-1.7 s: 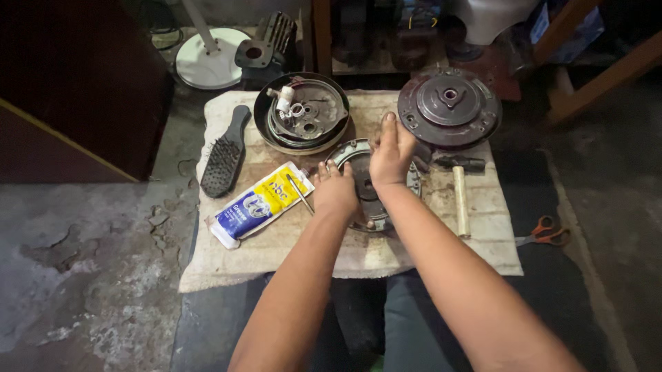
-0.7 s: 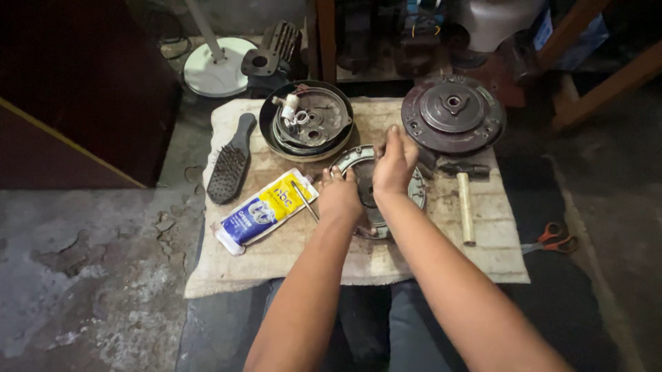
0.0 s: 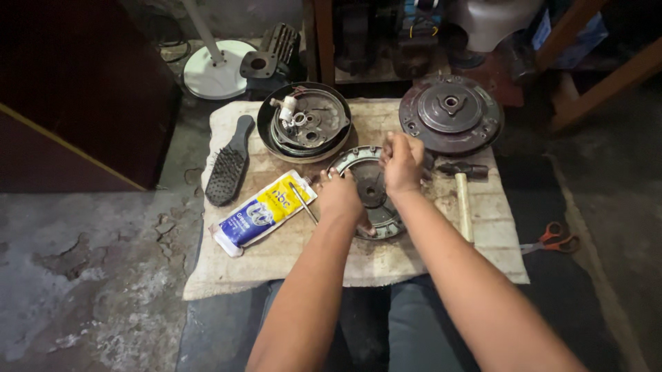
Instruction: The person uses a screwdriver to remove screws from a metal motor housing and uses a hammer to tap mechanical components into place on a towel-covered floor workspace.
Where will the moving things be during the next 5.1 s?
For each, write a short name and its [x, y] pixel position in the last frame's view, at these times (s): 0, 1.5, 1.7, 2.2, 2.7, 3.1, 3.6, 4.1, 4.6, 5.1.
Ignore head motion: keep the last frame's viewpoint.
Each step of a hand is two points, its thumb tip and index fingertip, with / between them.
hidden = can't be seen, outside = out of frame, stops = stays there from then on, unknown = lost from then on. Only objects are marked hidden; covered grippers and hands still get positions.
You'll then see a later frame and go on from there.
dark-handled screwdriver: [386, 158] [403, 168] [400, 170] [377, 163] [378, 161] [388, 163] [374, 163] [390, 159] [394, 159] [391, 164]
right hand: [393, 134]/[392, 149] [418, 136]/[414, 156] [417, 139]/[411, 155] [386, 138]/[381, 160] [386, 127]/[385, 149] [407, 128]/[399, 146] [377, 132]/[373, 150] [399, 130]/[399, 134] [379, 151]/[397, 151] [381, 173]/[390, 164]

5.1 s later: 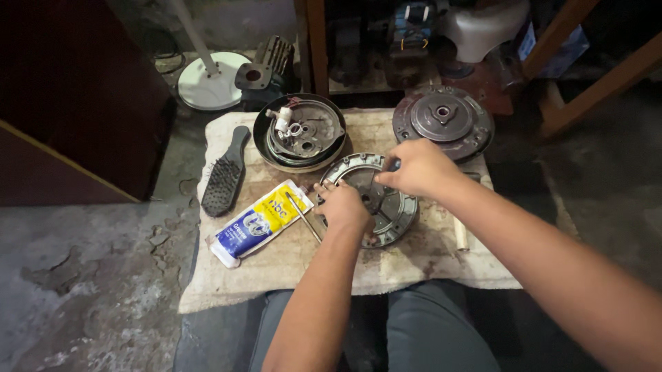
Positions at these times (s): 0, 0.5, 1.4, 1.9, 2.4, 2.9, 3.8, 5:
dark-handled screwdriver: [389, 174] [394, 180] [374, 193] [386, 194] [379, 194] [386, 190] [378, 191] [399, 194]
left hand: [374, 240]/[338, 179] [374, 241]/[337, 179] [374, 240]/[338, 178] [375, 240]/[338, 178] [374, 238]/[340, 180] [371, 240]/[352, 187] [373, 239]/[352, 187] [374, 243]/[357, 186]
right hand: [379, 182]/[388, 173] [402, 195]/[391, 184] [385, 187]/[386, 186] [396, 193]/[396, 186] [392, 191]/[393, 190] [404, 192]/[399, 188] [399, 194]/[395, 186] [411, 204]/[413, 198]

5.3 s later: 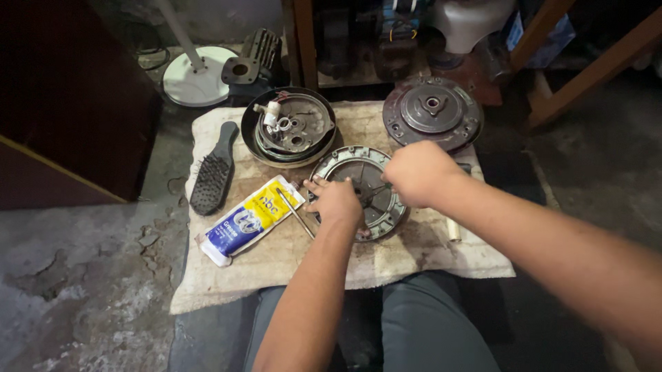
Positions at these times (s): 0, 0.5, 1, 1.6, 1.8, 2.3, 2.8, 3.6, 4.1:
dark-handled screwdriver: [388, 185] [386, 187] [385, 187] [367, 185] [385, 184] [381, 186] [368, 186] [365, 185] [356, 186]
right hand: [400, 194]/[396, 188] [400, 193]/[397, 191] [402, 193]/[399, 190] [385, 194]/[386, 184] [400, 188]/[394, 182] [397, 191]/[386, 186] [387, 197]/[387, 185] [383, 185]/[380, 182] [363, 183]/[365, 181]

